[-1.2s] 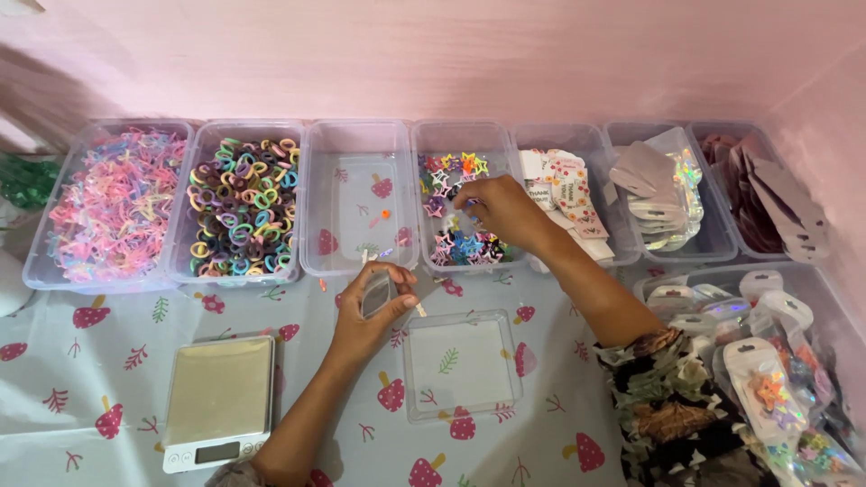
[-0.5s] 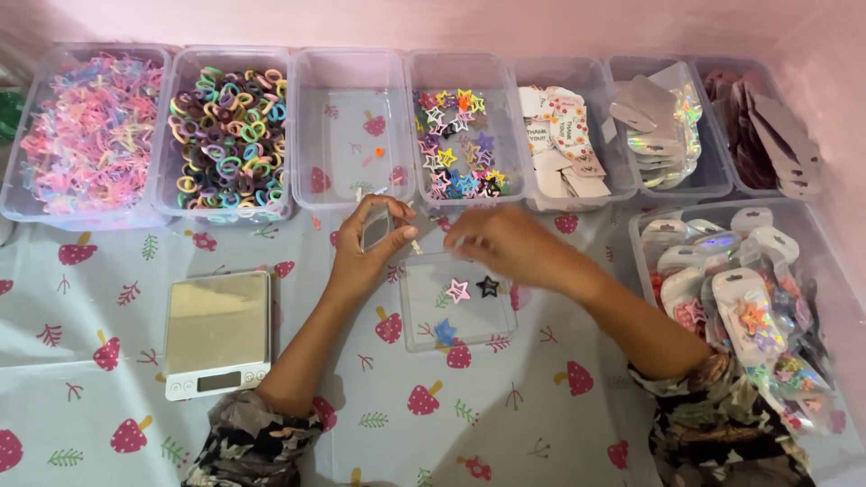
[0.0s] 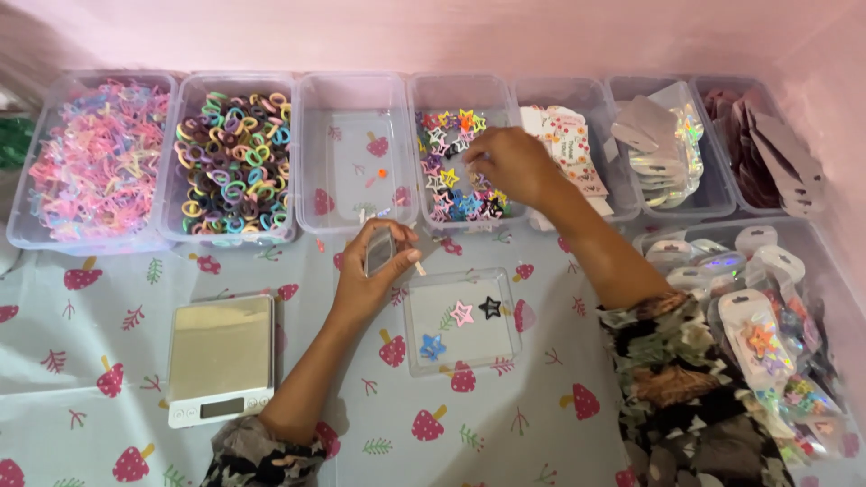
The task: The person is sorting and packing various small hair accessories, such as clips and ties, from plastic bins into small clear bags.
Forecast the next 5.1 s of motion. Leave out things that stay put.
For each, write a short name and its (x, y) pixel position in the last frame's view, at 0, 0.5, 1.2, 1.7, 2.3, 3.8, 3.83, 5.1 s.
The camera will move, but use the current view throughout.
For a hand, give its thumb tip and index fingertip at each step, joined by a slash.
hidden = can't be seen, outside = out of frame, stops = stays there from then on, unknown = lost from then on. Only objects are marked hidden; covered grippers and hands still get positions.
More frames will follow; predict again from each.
small clear plastic bag: (394, 249) (403, 260) (436, 283) (441, 286) (410, 312) (426, 315) (425, 315) (414, 311)
pink star hair clip: (461, 313) (461, 313) (461, 313) (461, 313) (461, 313) (424, 326) (424, 327) (414, 322)
yellow star hair clip: (449, 177) (449, 177) (448, 210) (447, 243) (410, 334) (419, 344) (419, 344) (414, 334)
left hand: (420, 251)/(404, 238) (444, 264)/(427, 249) (481, 306)/(473, 274) (480, 312)/(478, 276) (344, 291)/(454, 278) (384, 294)/(457, 302) (383, 294)/(457, 301) (386, 281)/(447, 277)
right hand: (472, 171)/(467, 169) (455, 182)/(448, 167) (459, 195)/(455, 182) (458, 232)/(448, 235) (470, 288)/(458, 285) (468, 283)/(457, 286) (471, 283)/(461, 286) (492, 301)/(476, 297)

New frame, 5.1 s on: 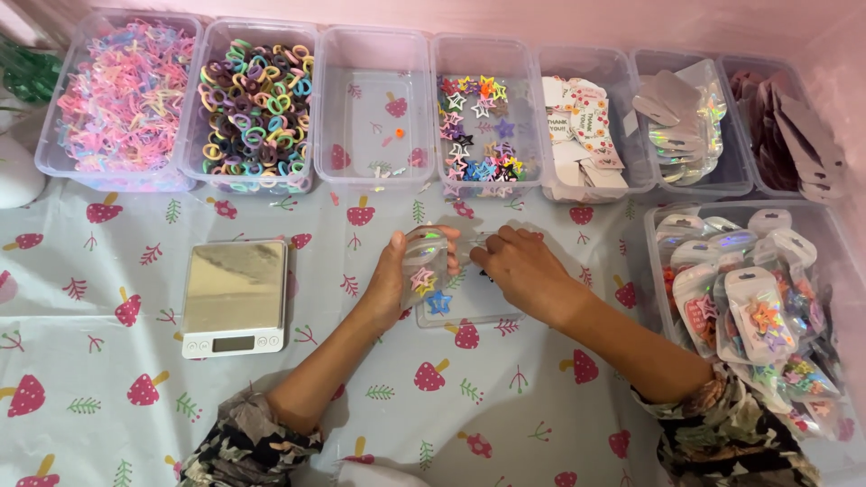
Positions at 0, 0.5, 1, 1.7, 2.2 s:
small clear plastic bag: (424, 264) (436, 264) (405, 245) (423, 256) (444, 271)
pink star hair clip: (422, 277) (427, 280) (401, 263) (415, 274) hidden
black star hair clip: (484, 272) (480, 230) (403, 252) (418, 269) (437, 282)
blue star hair clip: (438, 302) (438, 302) (438, 302) (470, 231) (439, 275)
yellow star hair clip: (422, 287) (424, 291) (411, 267) (424, 279) (441, 292)
left hand: (399, 230)/(457, 235) (418, 238)/(463, 248) (357, 216)/(433, 216) (383, 223)/(454, 225) (413, 245)/(476, 245)
right hand: (500, 265)/(485, 260) (496, 231)/(482, 224) (464, 260)/(459, 256) (485, 224)/(473, 224) (489, 216)/(480, 207)

